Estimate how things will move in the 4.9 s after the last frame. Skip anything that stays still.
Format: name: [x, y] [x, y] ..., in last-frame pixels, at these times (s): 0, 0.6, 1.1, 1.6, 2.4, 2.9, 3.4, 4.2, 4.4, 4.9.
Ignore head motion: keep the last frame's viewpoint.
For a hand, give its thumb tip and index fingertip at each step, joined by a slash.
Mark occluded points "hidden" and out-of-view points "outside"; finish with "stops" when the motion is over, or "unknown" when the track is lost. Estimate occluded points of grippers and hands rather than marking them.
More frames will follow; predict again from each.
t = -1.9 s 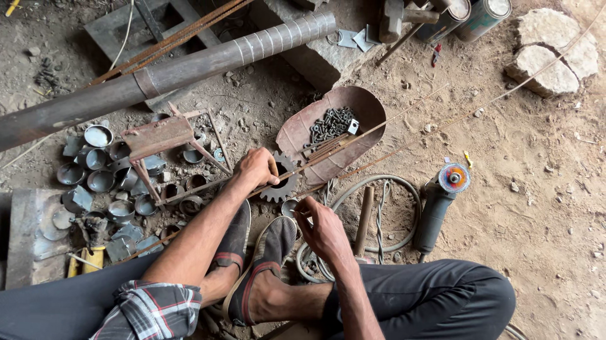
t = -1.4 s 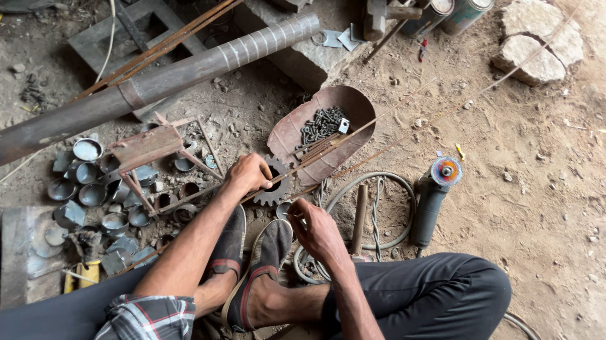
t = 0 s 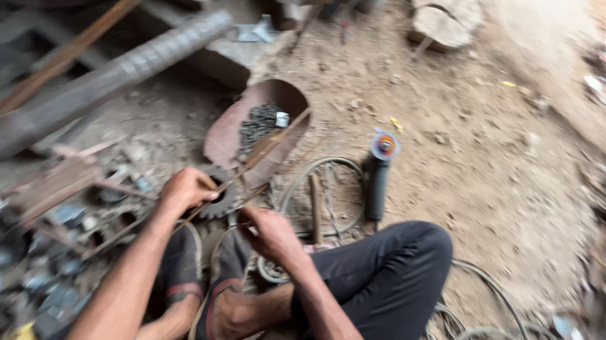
long thin rusty metal rod: [214, 194] [221, 202] [223, 200] [223, 201] [226, 198] [226, 198] [226, 196] [226, 194] stops
left hand: [216, 198]/[214, 191] [226, 198]/[221, 196] [227, 199]/[224, 194] [228, 200]/[225, 194] [229, 198]/[228, 193] [229, 199]/[228, 192] [227, 199]/[227, 192] [230, 195]/[225, 190] stops
right hand: [243, 228]/[244, 221] [240, 234]/[242, 229] [238, 238]/[240, 233] [237, 239]/[240, 234] [237, 240]/[239, 233] [238, 239]/[240, 233] [236, 239]/[237, 232] [209, 219]/[212, 214] stops

